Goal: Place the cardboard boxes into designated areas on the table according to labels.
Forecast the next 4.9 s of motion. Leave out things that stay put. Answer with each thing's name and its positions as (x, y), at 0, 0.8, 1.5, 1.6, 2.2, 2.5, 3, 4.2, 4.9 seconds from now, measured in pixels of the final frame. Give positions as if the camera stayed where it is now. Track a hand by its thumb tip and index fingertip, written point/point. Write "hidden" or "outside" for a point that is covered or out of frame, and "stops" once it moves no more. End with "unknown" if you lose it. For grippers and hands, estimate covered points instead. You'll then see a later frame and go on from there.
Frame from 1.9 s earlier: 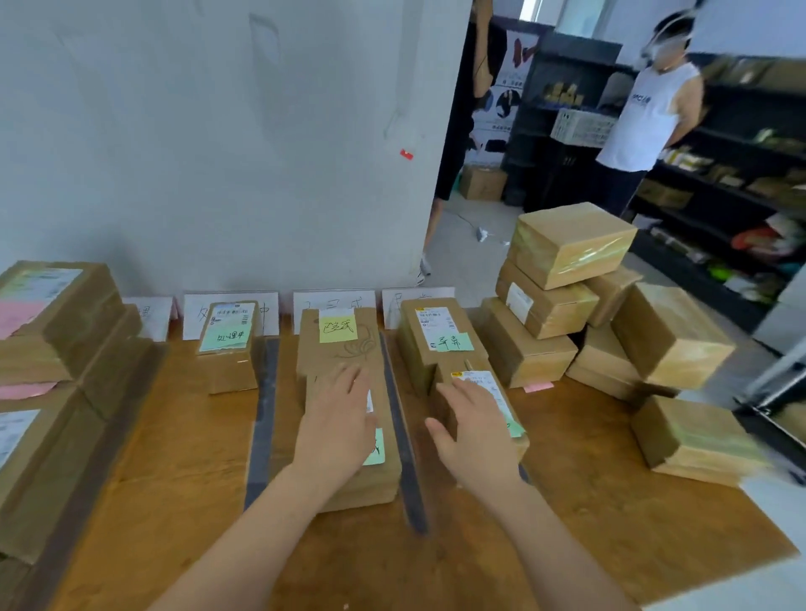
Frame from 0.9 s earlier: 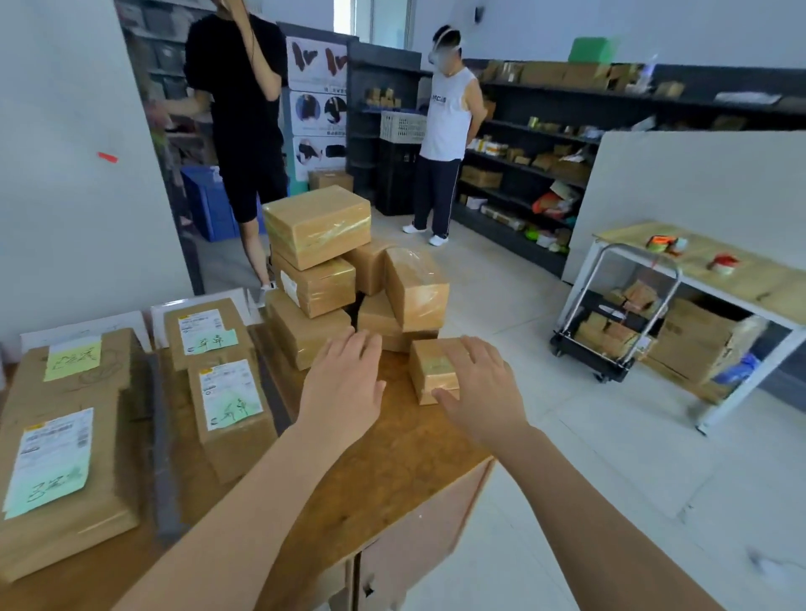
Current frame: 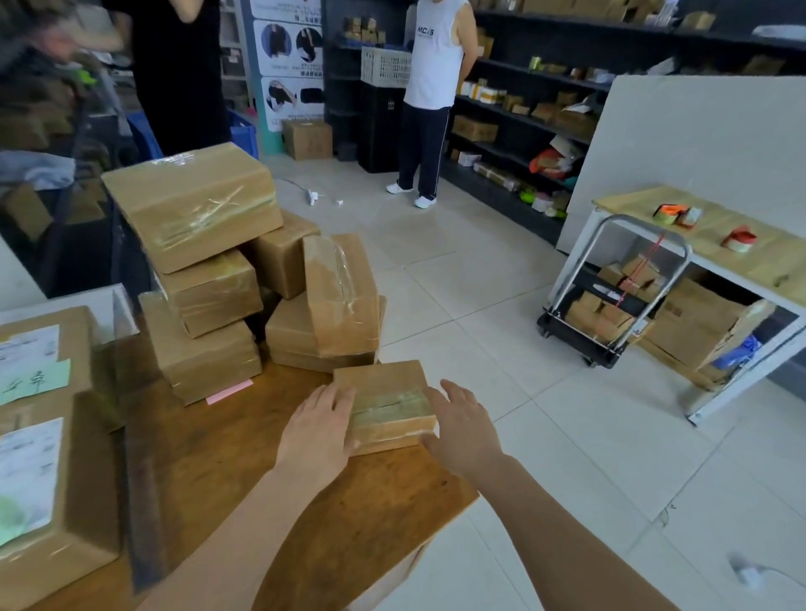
small cardboard box with green 异常 note: (384, 403) (363, 431) (334, 436) (325, 425) (260, 440) (186, 497) outside outside outside
left hand: (363, 432)/(354, 374) (306, 404)/(290, 419) (293, 431)/(276, 421) (290, 432)/(243, 428) (241, 471)/(198, 461) (139, 552)/(82, 551) outside outside (94, 519)/(65, 455)
right hand: (420, 429)/(424, 379) (383, 397)/(389, 378) (371, 407)/(373, 395) (369, 399)/(365, 398) (316, 436)/(315, 423) (254, 502)/(251, 458) outside/(107, 592) outside (172, 504)/(192, 435)

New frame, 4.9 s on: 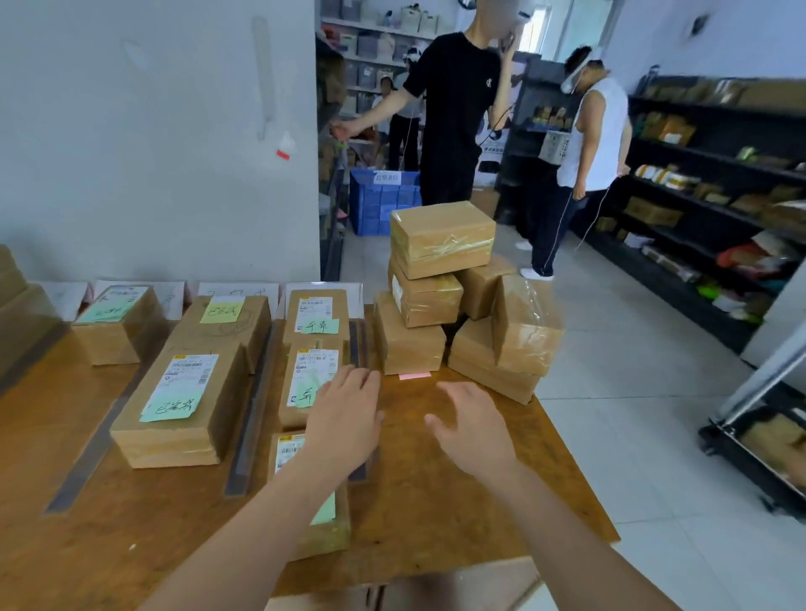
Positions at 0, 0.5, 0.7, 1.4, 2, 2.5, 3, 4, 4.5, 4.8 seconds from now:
narrow taped cardboard box with green 异常 note: (526, 321) (526, 321) (526, 321) (524, 317) (507, 308) (492, 298) (426, 308) (319, 279) (316, 288) (316, 286)
left hand: (388, 398)/(381, 358) (506, 335)/(500, 300) (525, 328)/(516, 296) (540, 316)/(490, 299) (474, 318)/(477, 312) (499, 289)/(483, 298) (422, 303)/(430, 301) (294, 268)/(303, 267) (295, 268)/(303, 267) (301, 266)/(296, 266)
right hand: (424, 410)/(436, 375) (544, 341)/(549, 314) (557, 335)/(561, 309) (561, 335)/(547, 317) (547, 301)/(538, 298) (523, 289)/(521, 277) (460, 308)/(460, 292) (333, 273)/(335, 272) (331, 277)/(331, 276) (334, 273)/(337, 271)

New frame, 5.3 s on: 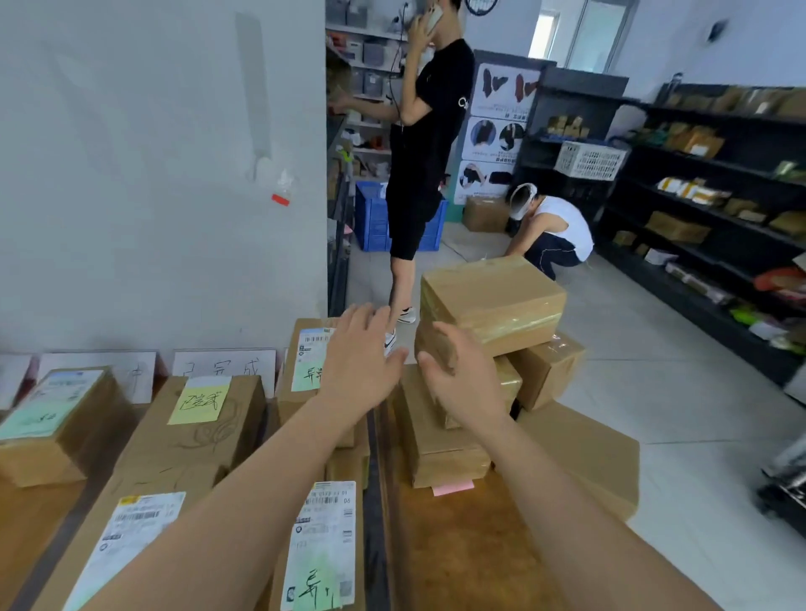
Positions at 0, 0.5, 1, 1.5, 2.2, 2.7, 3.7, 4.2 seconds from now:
large taped cardboard box with green 已完成 note: (494, 306) (493, 306) (503, 292) (504, 316) (490, 318) (489, 287) (17, 522) outside
left hand: (406, 340)/(386, 299) (477, 340)/(451, 285) (465, 282)/(442, 275) (490, 282)/(429, 261) (498, 324)/(429, 320) (469, 311)/(420, 301) outside outside
right hand: (420, 352)/(431, 322) (525, 331)/(557, 292) (543, 296)/(576, 263) (548, 298)/(576, 259) (531, 294)/(566, 272) (554, 287)/(528, 267) (47, 603)/(114, 486) outside

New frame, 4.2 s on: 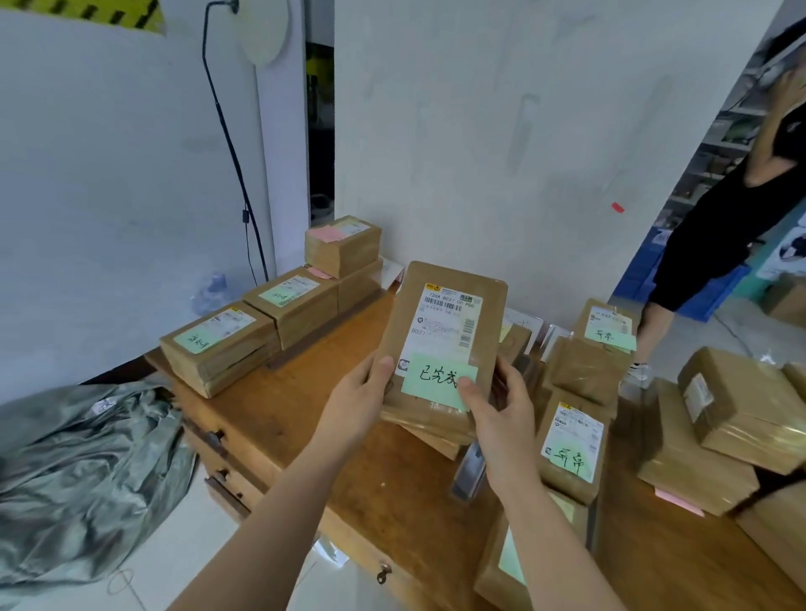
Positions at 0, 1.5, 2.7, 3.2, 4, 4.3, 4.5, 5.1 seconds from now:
large taped cardboard box with green 已完成 note: (441, 350) (396, 474) stops
left hand: (386, 353)/(400, 349) (358, 453)/(365, 462) (509, 442)/(519, 399) (764, 530)/(777, 467) outside outside outside outside
right hand: (459, 381)/(488, 350) (408, 499)/(430, 475) (556, 485)/(594, 453) outside outside outside outside outside

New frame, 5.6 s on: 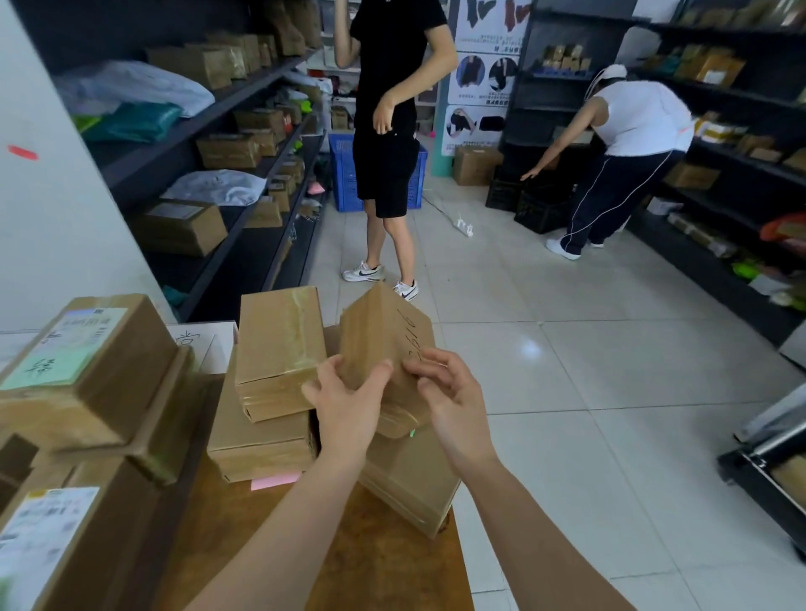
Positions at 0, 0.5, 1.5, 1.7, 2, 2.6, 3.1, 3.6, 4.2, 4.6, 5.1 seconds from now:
narrow cardboard box marked 2616 with green 已完成 note: (385, 357) (387, 394) (235, 447) (128, 494) outside outside outside outside outside outside outside
left hand: (387, 359)/(347, 355) (315, 405)/(343, 406) (155, 529)/(198, 487) outside/(66, 556) outside outside outside outside outside outside outside
right hand: (421, 381)/(415, 354) (451, 377)/(442, 376) (246, 523)/(268, 420) (111, 569)/(123, 489) outside outside outside outside outside outside outside

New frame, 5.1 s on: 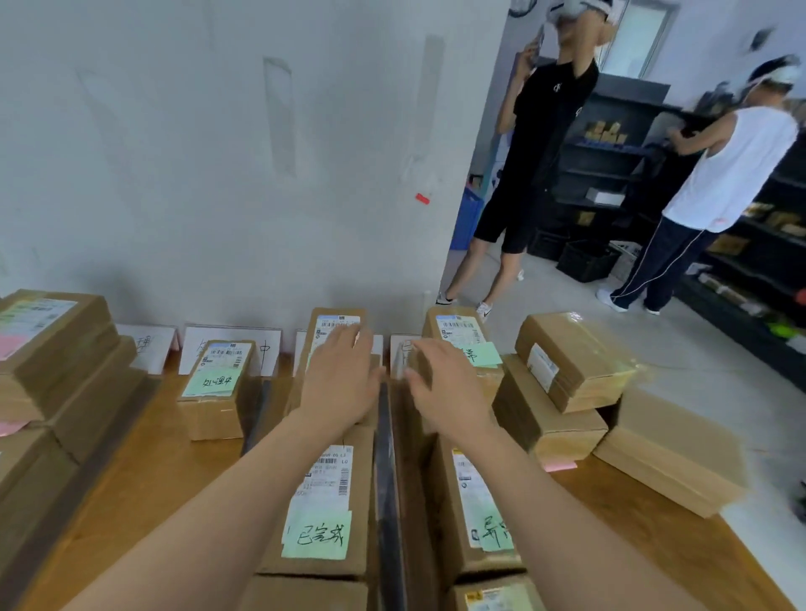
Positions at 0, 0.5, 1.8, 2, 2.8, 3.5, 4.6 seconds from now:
wide flat cardboard box with green 已完成 note: (671, 450) (671, 450) (671, 450) (652, 447) (677, 483) (679, 485) (619, 452)
left hand: (382, 360)/(368, 322) (568, 429)/(554, 381) (663, 451)/(655, 425) (644, 456)/(644, 417) (704, 426)/(652, 412) (717, 432)/(637, 412) (696, 519)/(621, 488)
right hand: (408, 366)/(413, 337) (626, 448)/(628, 397) (743, 488)/(736, 452) (723, 492)/(720, 453) (760, 439)/(753, 458) (772, 490)/(732, 448) (787, 529)/(695, 475)

